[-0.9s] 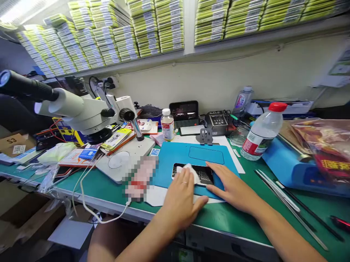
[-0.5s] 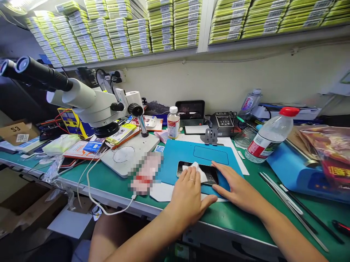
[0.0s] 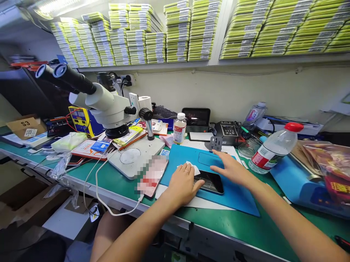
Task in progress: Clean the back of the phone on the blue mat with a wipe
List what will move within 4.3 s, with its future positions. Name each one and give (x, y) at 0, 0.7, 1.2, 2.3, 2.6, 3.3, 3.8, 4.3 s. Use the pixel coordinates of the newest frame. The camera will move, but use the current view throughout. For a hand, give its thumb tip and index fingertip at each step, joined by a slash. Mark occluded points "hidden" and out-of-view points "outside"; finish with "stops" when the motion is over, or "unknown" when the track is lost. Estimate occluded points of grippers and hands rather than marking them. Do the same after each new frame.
white wipe: (191, 167) (189, 152) (189, 155) stops
clear glass protector with black border: (211, 160) (221, 159) (213, 176) (205, 180) stops
left hand: (201, 178)/(194, 168) (204, 160)/(197, 149) (217, 192)/(211, 172) (194, 188)/(197, 167) (193, 186)/(195, 167) (193, 187)/(197, 172) (194, 186)/(197, 174) (186, 161)/(189, 153)
right hand: (211, 167)/(210, 152) (216, 164)/(215, 147) (226, 174)/(223, 154) (218, 193)/(215, 175) (218, 192)/(215, 175) (217, 193)/(214, 174) (216, 193)/(214, 175) (216, 193)/(216, 169)

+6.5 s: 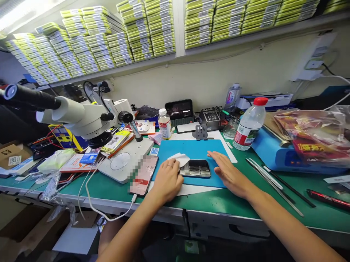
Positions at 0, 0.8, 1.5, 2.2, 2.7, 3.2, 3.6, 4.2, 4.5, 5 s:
white wipe: (180, 159) (181, 168) (180, 163) (197, 158) (200, 160) (190, 164) (192, 164) (174, 158) (175, 164) (179, 158)
left hand: (180, 173)/(183, 167) (181, 191)/(184, 176) (180, 181)/(183, 172) (208, 176)/(204, 168) (206, 175)/(204, 167) (195, 178)/(196, 167) (197, 177)/(197, 168) (179, 172)/(179, 163) (175, 178)/(177, 166) (178, 163)/(182, 161)

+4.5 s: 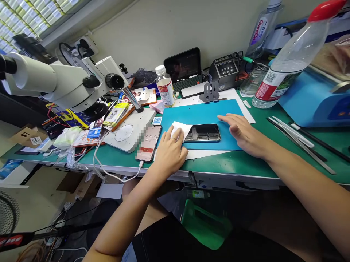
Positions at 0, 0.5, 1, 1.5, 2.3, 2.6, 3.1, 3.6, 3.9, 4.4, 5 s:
white wipe: (181, 130) (186, 124) (188, 125) (187, 128) (185, 127) (188, 130) (200, 136) (206, 136) (199, 131) (185, 128) (195, 129)
left hand: (182, 144)/(183, 133) (185, 130)/(190, 127) (186, 127)/(180, 127) (184, 135)/(176, 128) (180, 132)/(177, 121) (186, 137)/(181, 127) (195, 144)/(191, 132) (204, 139)/(194, 131) (199, 136)/(196, 126) (202, 149)/(192, 130) (218, 143)/(211, 130)

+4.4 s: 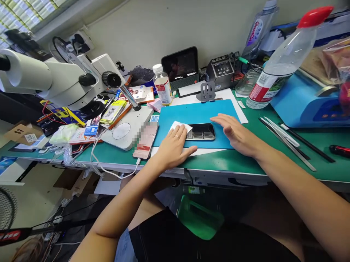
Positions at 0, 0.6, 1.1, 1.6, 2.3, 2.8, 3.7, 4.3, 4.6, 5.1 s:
white wipe: (181, 128) (191, 129) (195, 129) (203, 131) (177, 133) (205, 127) (175, 132) stops
left hand: (197, 148)/(188, 130) (212, 143)/(206, 130) (207, 140)/(204, 130) (214, 142)/(211, 132) (188, 142)/(184, 132) (231, 146)/(214, 128) (176, 140)/(179, 131) (178, 129)/(178, 131) (180, 132)/(178, 132) (180, 134)/(172, 127)
right hand: (224, 128)/(208, 121) (227, 125)/(210, 119) (228, 125)/(209, 119) (226, 116)/(209, 120) (214, 122)/(204, 124) (214, 135)/(201, 119) (210, 132)/(200, 117) (209, 131)/(200, 118) stops

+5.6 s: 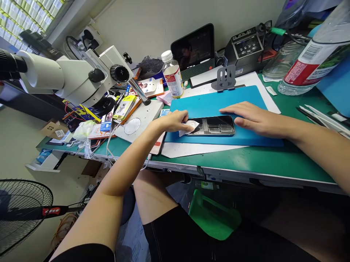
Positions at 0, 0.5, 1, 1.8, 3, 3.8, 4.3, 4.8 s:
white wipe: (189, 127) (189, 130) (186, 122) (229, 124) (238, 123) (231, 129) (216, 127) (197, 126)
left hand: (192, 130)/(183, 123) (193, 132)/(185, 125) (190, 130)/(191, 126) (242, 149)/(231, 124) (257, 144)/(240, 121) (248, 148)/(235, 125) (226, 141)/(219, 124) (213, 142)/(198, 124)
right hand: (233, 121)/(217, 113) (237, 117)/(217, 113) (240, 114)/(218, 109) (247, 111)/(219, 110) (252, 109)/(220, 109) (250, 111)/(220, 110) (241, 117)/(220, 111) (232, 138)/(220, 118)

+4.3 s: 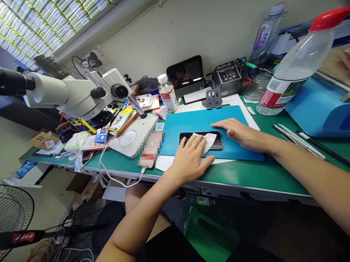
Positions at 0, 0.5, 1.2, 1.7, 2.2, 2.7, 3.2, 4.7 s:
white wipe: (205, 141) (188, 140) (204, 137) (189, 135) (213, 140) (196, 135) (197, 139) (195, 132)
left hand: (214, 154)/(208, 138) (202, 155)/(189, 137) (227, 159)/(204, 136) (207, 149)/(189, 133) (234, 162)/(210, 138) (219, 151)/(196, 132) (217, 161)/(196, 138) (212, 143)/(201, 130)
right hand: (225, 133)/(208, 126) (220, 152)/(209, 133) stops

